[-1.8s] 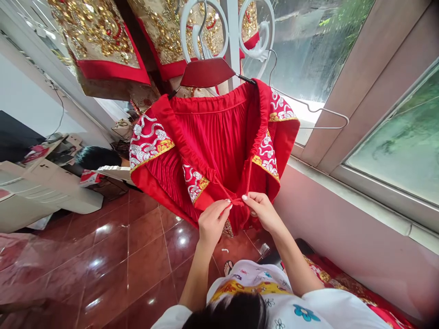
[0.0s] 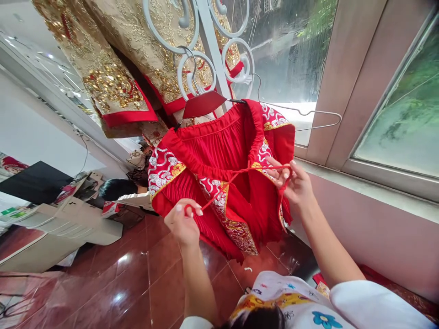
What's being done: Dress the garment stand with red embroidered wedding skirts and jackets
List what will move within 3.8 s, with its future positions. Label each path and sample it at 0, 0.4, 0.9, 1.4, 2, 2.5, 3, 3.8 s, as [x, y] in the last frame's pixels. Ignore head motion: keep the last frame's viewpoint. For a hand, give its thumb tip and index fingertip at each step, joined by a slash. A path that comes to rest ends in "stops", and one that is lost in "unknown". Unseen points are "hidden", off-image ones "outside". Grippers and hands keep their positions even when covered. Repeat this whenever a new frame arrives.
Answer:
red embroidered pleated skirt: [223, 179] [224, 180] [225, 183] [226, 186] [227, 189] [227, 188] [227, 184] [227, 179]
left hand: [178, 203]/[190, 217] [238, 187]/[231, 188] [239, 177]/[240, 187] [204, 173]/[204, 187] [232, 167]/[231, 168] [212, 159]/[213, 162] [245, 181]/[246, 174] [243, 190]/[241, 189]
right hand: [290, 158]/[287, 178] [246, 175]/[250, 178] [244, 172]/[259, 181] [251, 157]/[256, 162] [241, 160]/[246, 149] [251, 148]/[250, 149] [251, 172]/[251, 153] [273, 173]/[266, 154]

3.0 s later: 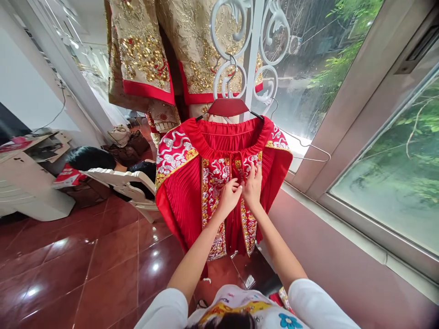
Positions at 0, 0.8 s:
left hand: [240, 187]/[241, 182] [232, 196]/[230, 195]
right hand: [246, 181]/[251, 164] [266, 187]/[264, 169]

